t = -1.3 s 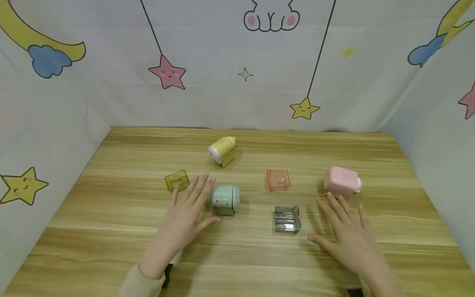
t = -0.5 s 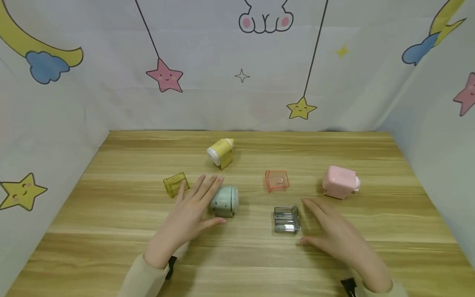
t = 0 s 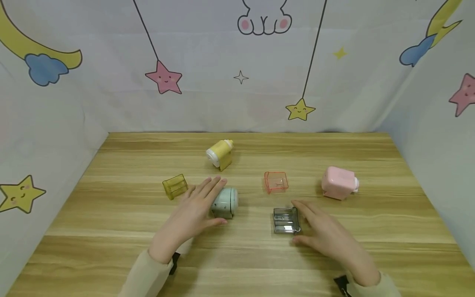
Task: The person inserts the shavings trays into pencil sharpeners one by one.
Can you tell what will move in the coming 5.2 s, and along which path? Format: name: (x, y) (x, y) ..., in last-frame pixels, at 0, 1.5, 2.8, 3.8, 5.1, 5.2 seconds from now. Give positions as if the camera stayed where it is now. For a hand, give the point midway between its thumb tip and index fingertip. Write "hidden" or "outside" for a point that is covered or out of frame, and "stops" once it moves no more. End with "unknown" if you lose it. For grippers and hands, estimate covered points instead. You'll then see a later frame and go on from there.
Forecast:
mint green pencil sharpener: (223, 203) (223, 202) (235, 205) (238, 205) stops
gray transparent shavings tray: (286, 220) (286, 220) (281, 216) (275, 215) (269, 212) (268, 212)
left hand: (222, 200) (221, 201) (233, 204) (236, 204) stops
right hand: (287, 218) (283, 219) (278, 215) (272, 214) (265, 211) (265, 210)

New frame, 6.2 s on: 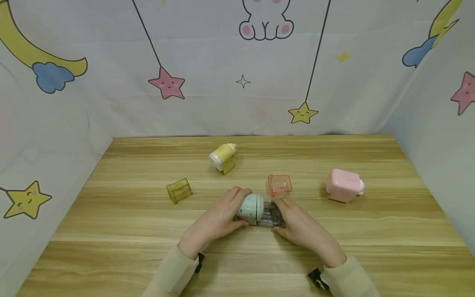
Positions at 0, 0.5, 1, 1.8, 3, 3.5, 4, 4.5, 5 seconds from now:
right hand: (266, 213) (265, 212) (260, 212) (258, 212) (251, 209) (249, 208) (248, 210) (242, 211) (245, 208)

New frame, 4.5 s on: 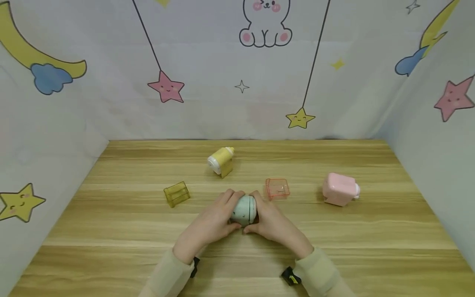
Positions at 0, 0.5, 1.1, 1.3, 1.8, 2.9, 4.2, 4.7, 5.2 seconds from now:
pink transparent shavings tray: (277, 189) (277, 189) (277, 189) (277, 189) (277, 189) (280, 190) (281, 191) (285, 194) (290, 196)
left hand: (238, 209) (240, 203) (259, 202) (264, 199) (273, 194) (275, 191) (268, 189) (272, 193) (277, 195)
right hand: (240, 214) (243, 211) (273, 204) (286, 199) (311, 191) (327, 186) stops

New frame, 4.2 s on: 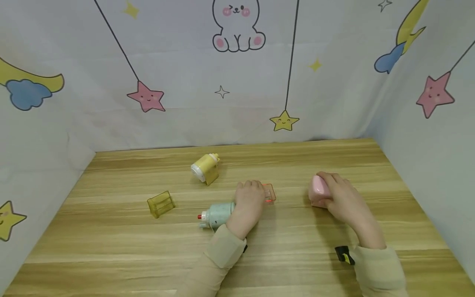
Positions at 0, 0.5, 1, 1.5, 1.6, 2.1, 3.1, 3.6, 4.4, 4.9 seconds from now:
pink pencil sharpener: (324, 191) (323, 191) (322, 192) (321, 192) (321, 191) (317, 192) (310, 195) (308, 195) (305, 196) (304, 195)
pink transparent shavings tray: (266, 195) (271, 197) (275, 199) (281, 200) (281, 200) (283, 200) (287, 202) stops
left hand: (253, 193) (256, 197) (262, 199) (270, 202) (270, 202) (273, 203) (277, 207) (278, 207) (281, 206) (278, 208)
right hand: (312, 186) (311, 188) (311, 188) (311, 187) (310, 187) (306, 188) (299, 192) (298, 193) (294, 194) (293, 194)

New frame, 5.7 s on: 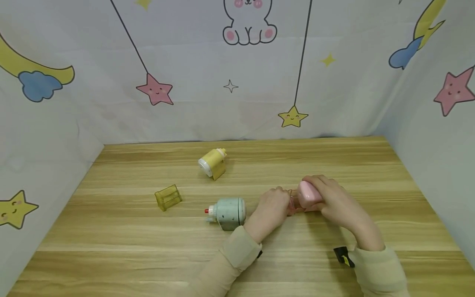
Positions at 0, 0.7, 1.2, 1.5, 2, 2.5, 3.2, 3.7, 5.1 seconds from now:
left hand: (285, 207) (282, 204) (285, 205) (285, 204) (286, 203) (288, 203) (289, 203) (289, 203) (293, 203)

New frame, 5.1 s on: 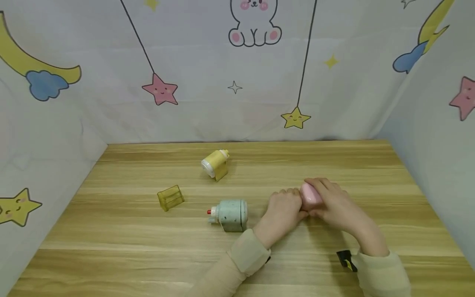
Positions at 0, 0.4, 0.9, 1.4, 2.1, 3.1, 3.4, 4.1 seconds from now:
left hand: (296, 205) (296, 195) (290, 191) (257, 181) (215, 172) (173, 185) (170, 191) (168, 194)
right hand: (302, 195) (300, 191) (292, 183) (269, 176) (233, 166) (218, 167) (215, 165) (207, 163)

